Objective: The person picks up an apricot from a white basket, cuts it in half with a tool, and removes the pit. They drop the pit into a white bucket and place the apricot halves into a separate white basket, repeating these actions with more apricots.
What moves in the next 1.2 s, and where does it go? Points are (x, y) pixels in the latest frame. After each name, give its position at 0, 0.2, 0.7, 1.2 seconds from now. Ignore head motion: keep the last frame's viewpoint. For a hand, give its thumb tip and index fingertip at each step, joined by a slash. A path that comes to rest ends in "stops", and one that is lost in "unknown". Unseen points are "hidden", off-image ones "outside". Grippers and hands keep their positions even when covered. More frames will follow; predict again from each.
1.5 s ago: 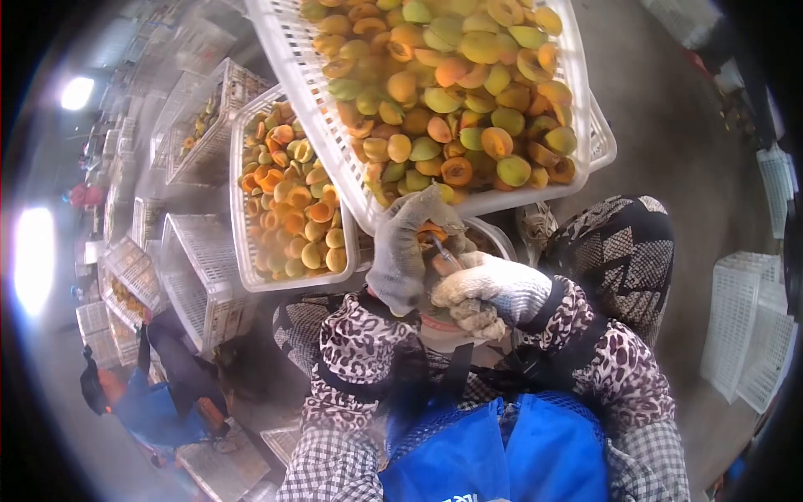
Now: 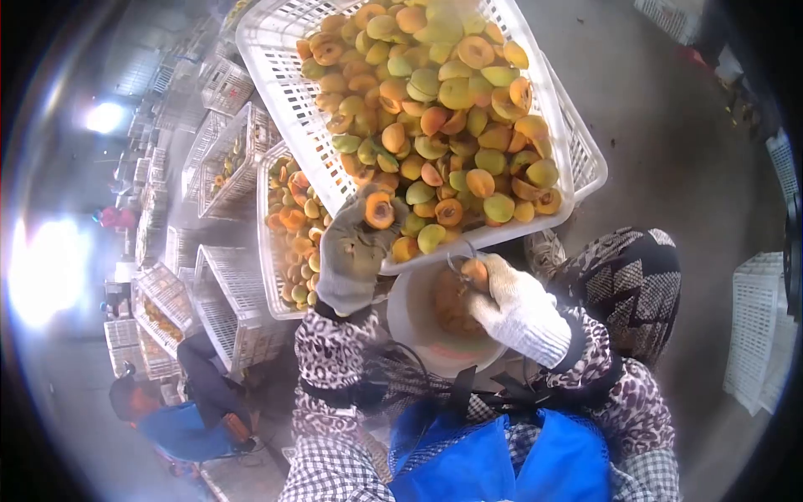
metal pitting tool with wooden handle: (470, 271) (448, 266) (426, 272) (428, 267)
orange apricot half: (379, 210) (403, 239) (403, 256) (405, 256)
left hand: (363, 202)/(375, 190) (371, 222)/(397, 214) (373, 229)/(412, 233) (379, 232)/(412, 231)
right hand: (470, 295)/(474, 269) (449, 287)/(461, 272) (433, 298)/(444, 287) (442, 285)/(448, 276)

